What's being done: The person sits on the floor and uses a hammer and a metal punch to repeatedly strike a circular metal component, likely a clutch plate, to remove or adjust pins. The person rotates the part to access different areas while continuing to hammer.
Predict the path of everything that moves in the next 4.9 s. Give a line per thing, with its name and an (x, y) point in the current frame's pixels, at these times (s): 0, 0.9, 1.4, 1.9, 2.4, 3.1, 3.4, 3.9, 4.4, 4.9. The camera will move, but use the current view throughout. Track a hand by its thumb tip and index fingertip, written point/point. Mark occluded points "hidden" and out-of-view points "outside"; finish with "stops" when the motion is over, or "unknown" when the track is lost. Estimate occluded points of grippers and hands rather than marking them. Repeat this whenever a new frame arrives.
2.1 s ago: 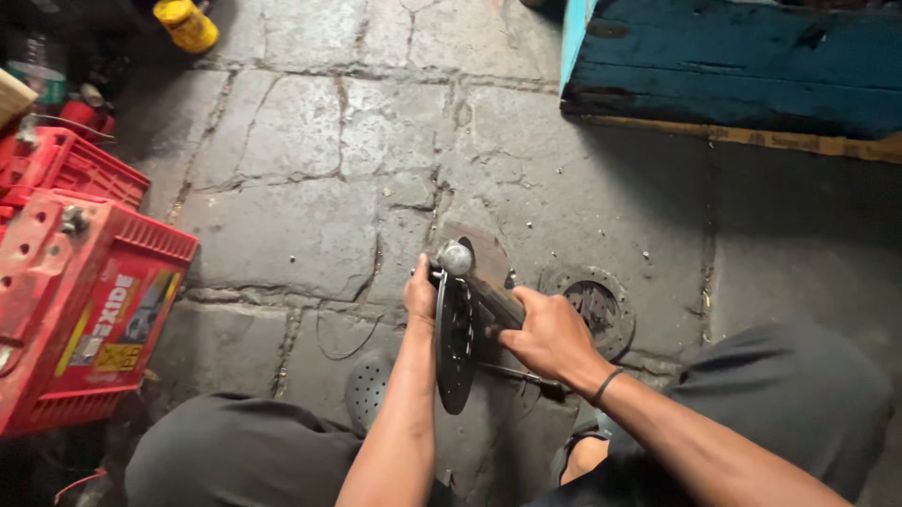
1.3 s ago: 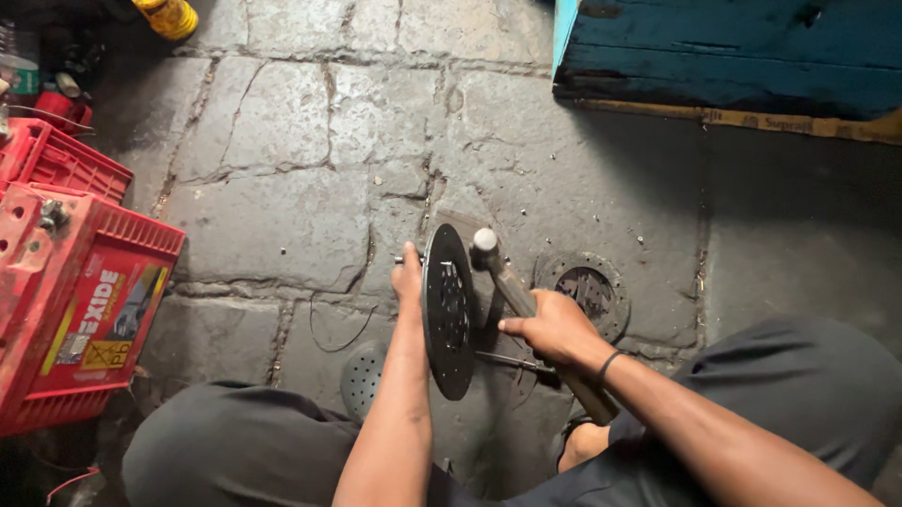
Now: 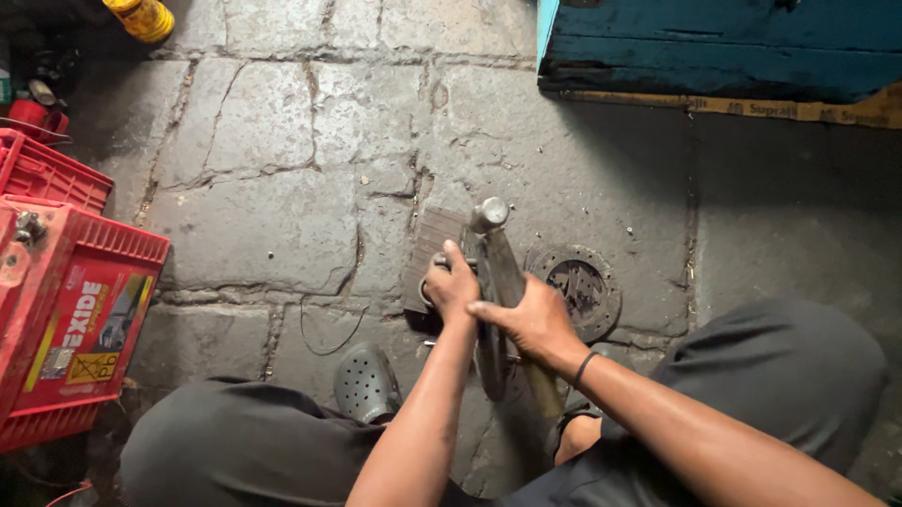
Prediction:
wooden-handled hammer: (510, 289) (567, 272) (538, 312) (496, 339) (505, 348) (503, 336) (499, 333) (496, 334) (480, 301) (482, 316)
large perforated clutch plate: (488, 317) (485, 324) (440, 336) (411, 357) (417, 356) (415, 355) (414, 354) (411, 358) stops
small metal punch: (443, 262) (409, 303) (350, 298) (327, 302) (346, 298) (395, 286) (402, 279) (416, 284) (435, 287) (444, 286)
left hand: (448, 241)/(456, 260) (391, 283)/(410, 299) (346, 280)/(347, 306) (337, 289)/(331, 302) (353, 287)/(344, 299) (402, 271)/(406, 285) (416, 271)/(409, 278) (428, 273)/(419, 274) (444, 284)/(430, 287) (438, 290)/(436, 285)
right hand: (475, 309)/(504, 291) (540, 296)/(553, 282) (512, 318)/(518, 321) (473, 340)/(483, 350) (479, 347)/(490, 357) (478, 340)/(488, 347) (476, 338)/(485, 342) (475, 341)/(494, 341) (461, 313)/(485, 307) (467, 330)/(490, 329)

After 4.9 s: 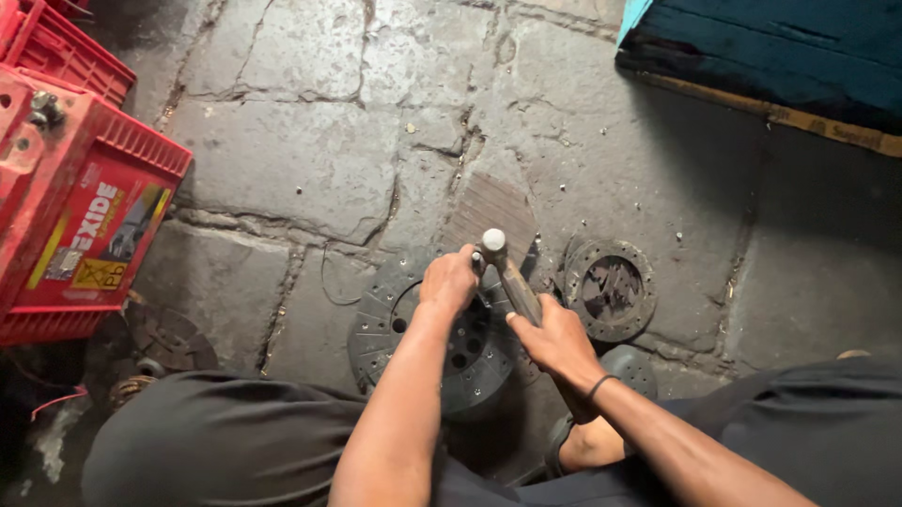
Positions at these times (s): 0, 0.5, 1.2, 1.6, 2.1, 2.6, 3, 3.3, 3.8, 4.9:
wooden-handled hammer: (524, 301) (517, 304) (527, 301) (529, 235) (523, 287) (526, 274) (552, 204) (520, 275) (657, 200) (529, 260)
right hand: (508, 314)/(529, 316) (498, 303)/(521, 313) (513, 313)/(530, 306) (506, 277)/(522, 271) (518, 313)/(530, 299) (502, 293)/(525, 280) (507, 254)/(533, 256) (502, 293)/(513, 281) (539, 233)/(561, 240) (533, 293)/(548, 276)

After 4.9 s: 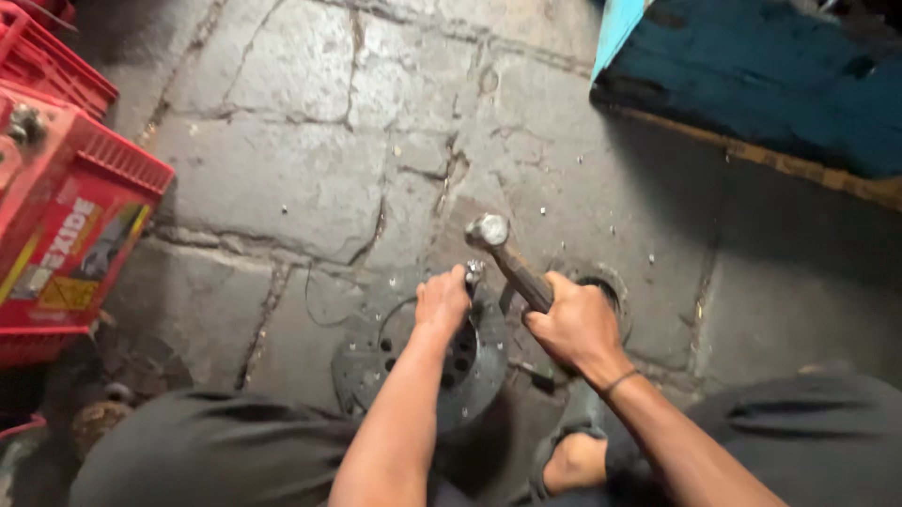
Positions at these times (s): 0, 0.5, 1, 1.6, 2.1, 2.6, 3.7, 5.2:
wooden-handled hammer: (527, 279) (519, 317) (651, 283) (570, 243) (587, 268) (545, 337) (587, 319) (579, 314)
large perforated clutch plate: (421, 352) (421, 352) (421, 352) (421, 352) (431, 367) (455, 380) (529, 311) (519, 292)
small metal punch: (469, 282) (473, 284) (472, 287) (472, 288) (452, 292) (403, 302) (473, 267) (451, 248)
left hand: (463, 285)/(462, 281) (465, 288)/(465, 285) (467, 289)/(463, 286) (469, 289)/(461, 286) (465, 283)/(450, 283) (384, 287)/(401, 296) (465, 248)/(471, 263) (487, 281)/(431, 233)
right hand: (531, 311)/(544, 295) (517, 343)/(525, 323) (543, 240)/(563, 243) (547, 288)/(570, 281) (554, 294)/(569, 297) (518, 323)/(506, 339) (556, 308)/(558, 325) (554, 340)/(568, 330)

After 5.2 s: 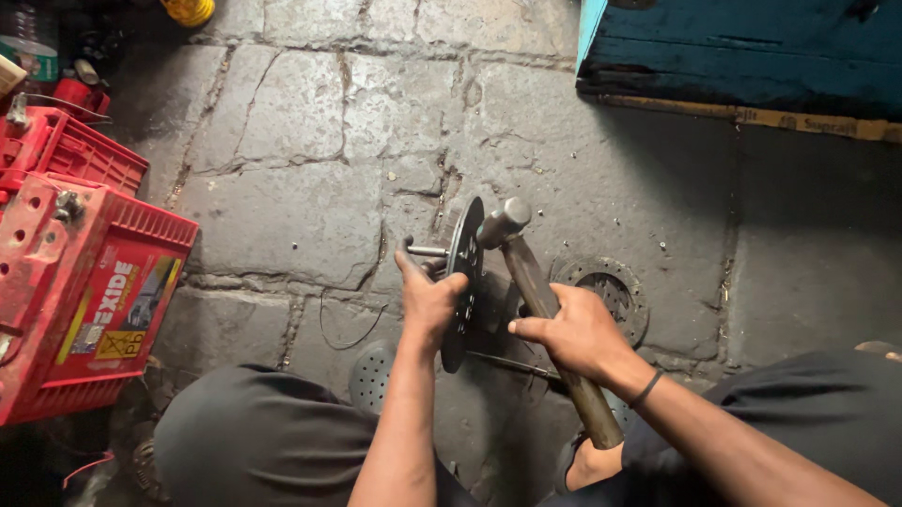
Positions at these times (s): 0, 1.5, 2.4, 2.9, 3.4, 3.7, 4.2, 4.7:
wooden-handled hammer: (543, 303) (529, 301) (531, 302) (533, 292) (548, 284) (547, 292) (574, 295) (612, 299)
large perforated clutch plate: (464, 284) (463, 282) (465, 280) (478, 278) (504, 285) (503, 290) (517, 300) (504, 327)
small metal punch: (427, 251) (418, 251) (423, 248) (445, 257) (483, 257) (454, 269) (449, 277) (407, 291)
left hand: (461, 279)/(410, 239) (459, 266)/(443, 238) (464, 261)/(449, 235) (470, 255)/(466, 240) (510, 256)/(504, 246) (475, 253)/(467, 247) (464, 285)/(458, 265) (420, 289)/(420, 302)
right hand: (517, 329)/(536, 319) (510, 328)/(521, 311) (514, 326)/(522, 306) (502, 309)/(517, 294) (522, 298)/(539, 288) (520, 305)/(543, 288) (546, 304)/(555, 286) (587, 311)/(598, 304)

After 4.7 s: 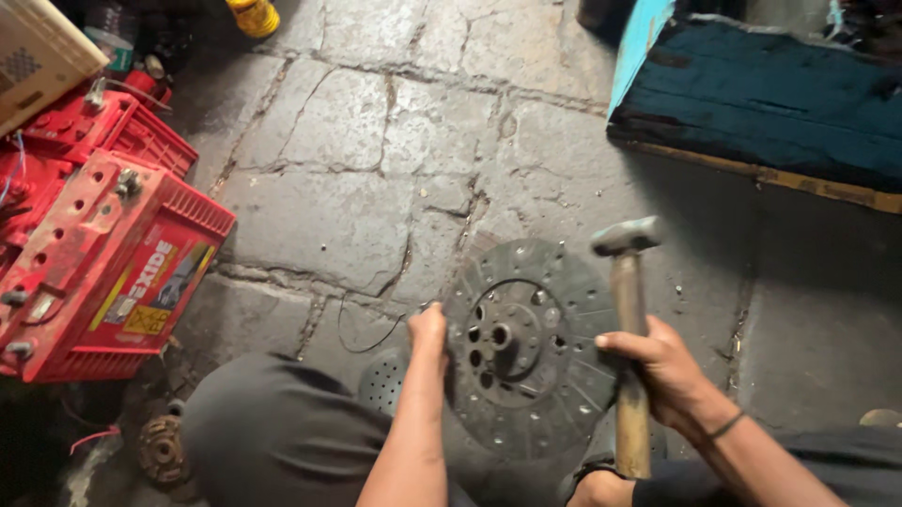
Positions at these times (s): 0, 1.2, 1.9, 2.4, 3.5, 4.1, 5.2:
wooden-handled hammer: (630, 331) (533, 385) (537, 389) (532, 376) (525, 358) (508, 336) (510, 309)
large perforated clutch plate: (524, 346) (442, 376) stops
small metal punch: (426, 307) (379, 327) (416, 296) (437, 303) (467, 312) (472, 308) (475, 308)
left hand: (439, 307)/(437, 320) (386, 324)/(381, 320) (429, 286)/(424, 295) (453, 298)/(451, 302) (476, 313)/(465, 308) (469, 313)/(471, 298) (480, 309)/(472, 306)
right hand: (605, 340)/(616, 334) (513, 391)/(518, 398) (521, 396)/(525, 402) (518, 386)/(537, 381) (508, 364)/(524, 359) (499, 356)/(512, 353) (491, 326)/(511, 319)

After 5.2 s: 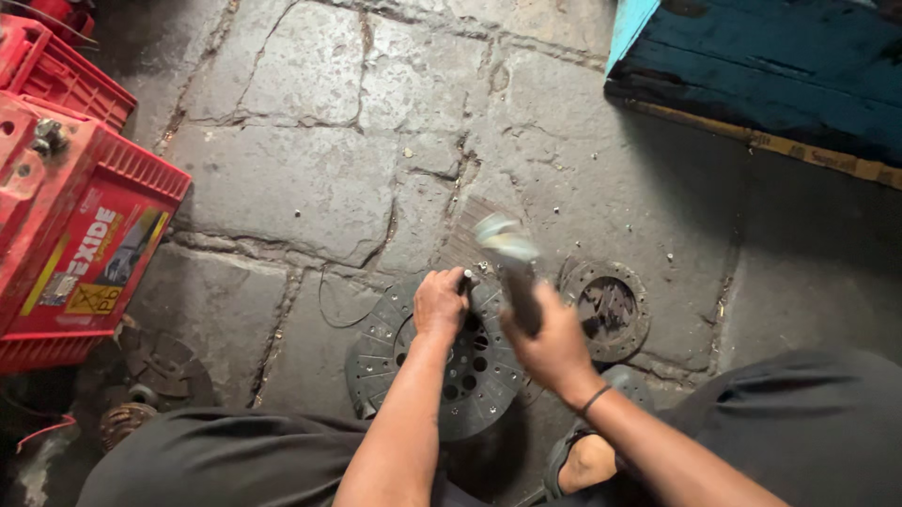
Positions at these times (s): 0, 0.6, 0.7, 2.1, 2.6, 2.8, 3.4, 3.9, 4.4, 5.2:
wooden-handled hammer: (520, 289) (594, 265) (537, 288) (617, 300) (530, 235) (612, 290) (547, 248) (511, 291) (508, 304) (533, 347)
right hand: (500, 310)/(519, 300) (509, 282)/(523, 273) (493, 301)/(502, 287) (508, 274)/(518, 276) (511, 279)/(534, 270) (499, 290)/(508, 270) (509, 283)/(528, 271) (513, 331)/(527, 306) (520, 333)/(525, 317) (505, 357)/(509, 354)

